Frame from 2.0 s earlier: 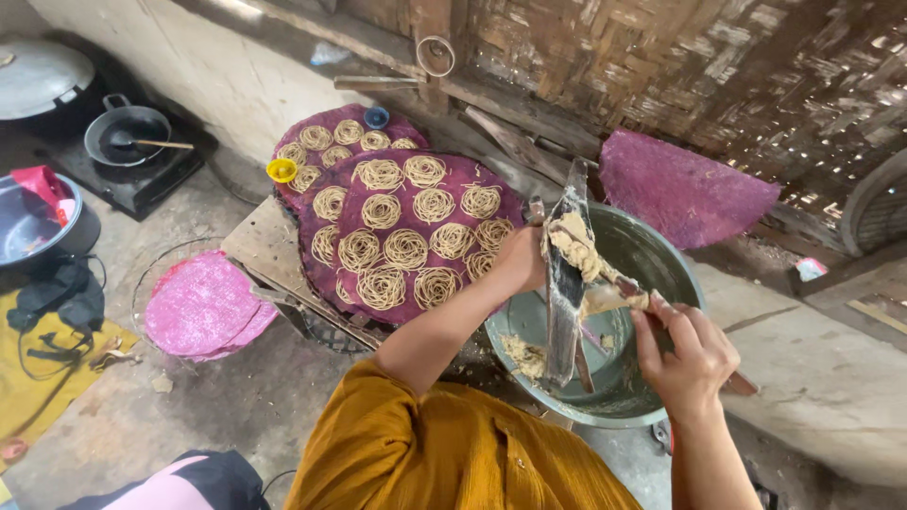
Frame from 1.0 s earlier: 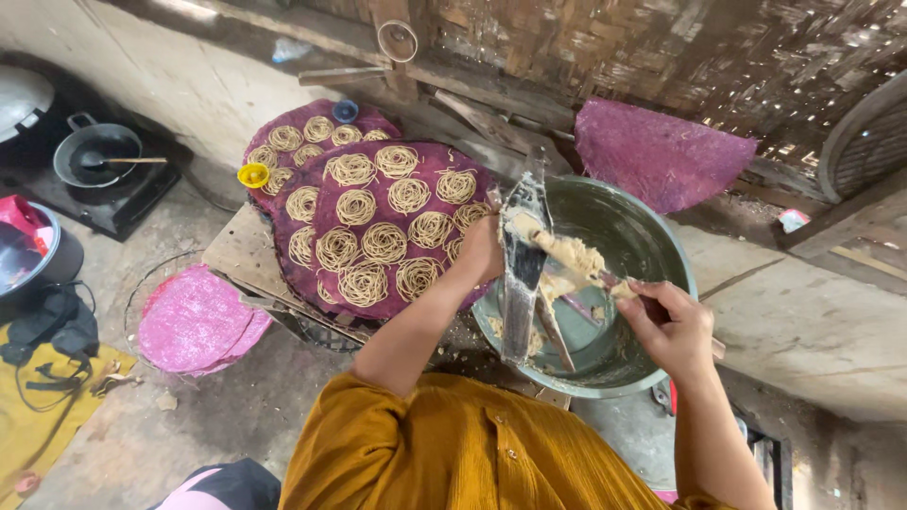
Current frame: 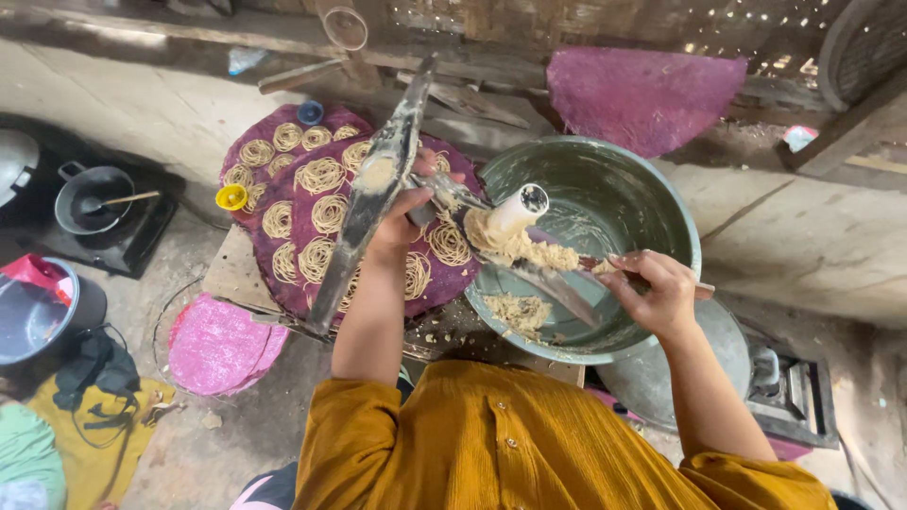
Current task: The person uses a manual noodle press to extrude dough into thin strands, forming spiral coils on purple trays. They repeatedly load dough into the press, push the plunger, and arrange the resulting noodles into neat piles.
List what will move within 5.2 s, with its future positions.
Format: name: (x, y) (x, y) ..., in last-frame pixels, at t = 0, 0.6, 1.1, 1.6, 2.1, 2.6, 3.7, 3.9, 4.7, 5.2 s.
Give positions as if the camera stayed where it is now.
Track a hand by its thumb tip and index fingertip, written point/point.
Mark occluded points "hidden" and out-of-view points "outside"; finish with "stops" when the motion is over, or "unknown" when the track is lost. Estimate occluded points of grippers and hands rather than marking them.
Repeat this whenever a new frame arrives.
noodle press half with metal barrel: (377, 177) (462, 249) (436, 249) (279, 213) (288, 215) (256, 235) (472, 229) (479, 235) (586, 274) (590, 263)
wooden press plunger with handles: (500, 235) (523, 201) (501, 180) (430, 211) (426, 239) (398, 251) (519, 191) (518, 206) (640, 266) (648, 252)
dough-covered wooden stick: (598, 266) (553, 254) (587, 254) (597, 266) (590, 278) (560, 332) hidden hidden (556, 299) (556, 299)
left hand: (426, 197)/(423, 166) (476, 223)/(482, 183) (459, 226)/(450, 189) (340, 208)/(325, 185) (340, 218)/(326, 185) (302, 235)/(293, 209) (469, 237)/(461, 220) (489, 246)/(476, 215) (335, 348)/(337, 337) (290, 310)/(290, 293)
right hand: (606, 274)/(619, 261) (558, 274)/(570, 267) (592, 272)/(609, 264) (610, 291)/(617, 280) (600, 294)/(603, 278) (563, 315)/(557, 305) (519, 279)/(548, 202) (517, 291)/(541, 203) (643, 323)/(598, 296) (651, 309)/(601, 279)

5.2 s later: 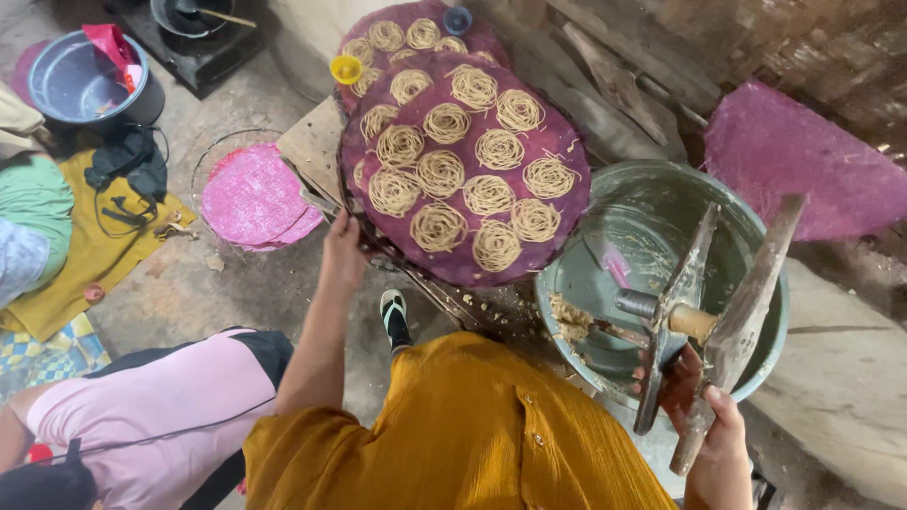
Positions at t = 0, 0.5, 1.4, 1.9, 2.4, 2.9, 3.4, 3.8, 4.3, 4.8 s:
noodle press half with metal barrel: (669, 315) (659, 305) (621, 334) (666, 235) (622, 194) (610, 193) (604, 186) (590, 198) (604, 183) (625, 229)
wooden press plunger with handles: (735, 336) (731, 326) (659, 350) (763, 262) (690, 186) (668, 183) (661, 179) (643, 212) (647, 201) (698, 263)
left hand: (358, 211)/(363, 194) (368, 132)/(379, 121) (683, 260)/(619, 213) (663, 65)/(740, 90) (640, 33)/(703, 34) (587, 28)/(629, 47) (577, 11)/(620, 37) (566, 33)/(597, 77) (559, 24)/(633, 36) (332, 104)/(416, 105)
right hand: (712, 390)/(667, 333) (710, 396)/(659, 336) (650, 411)/(636, 382) (746, 346)/(662, 295) (721, 263)/(647, 250) (694, 269)/(660, 256) (680, 288)/(660, 268) (658, 316)/(637, 298) (646, 289)/(631, 267) (685, 317)/(710, 290)

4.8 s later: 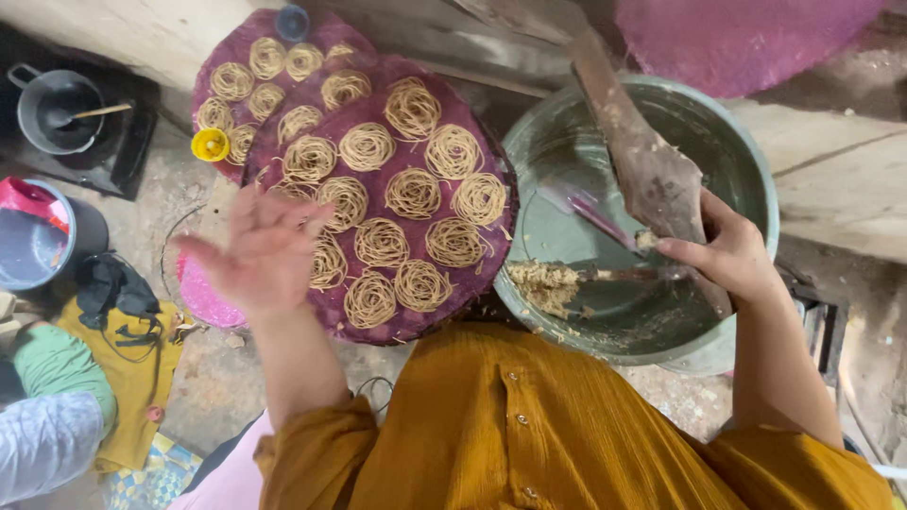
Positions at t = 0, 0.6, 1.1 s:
noodle press half with metal barrel: (562, 180) (607, 194) (613, 220)
wooden press plunger with handles: (656, 181) (603, 224) (615, 253)
left hand: (171, 243)/(255, 197) (125, 401)/(174, 349) (178, 391)/(216, 349)
right hand: (663, 246)/(684, 194) (612, 252)/(633, 190) (533, 233)/(523, 216)

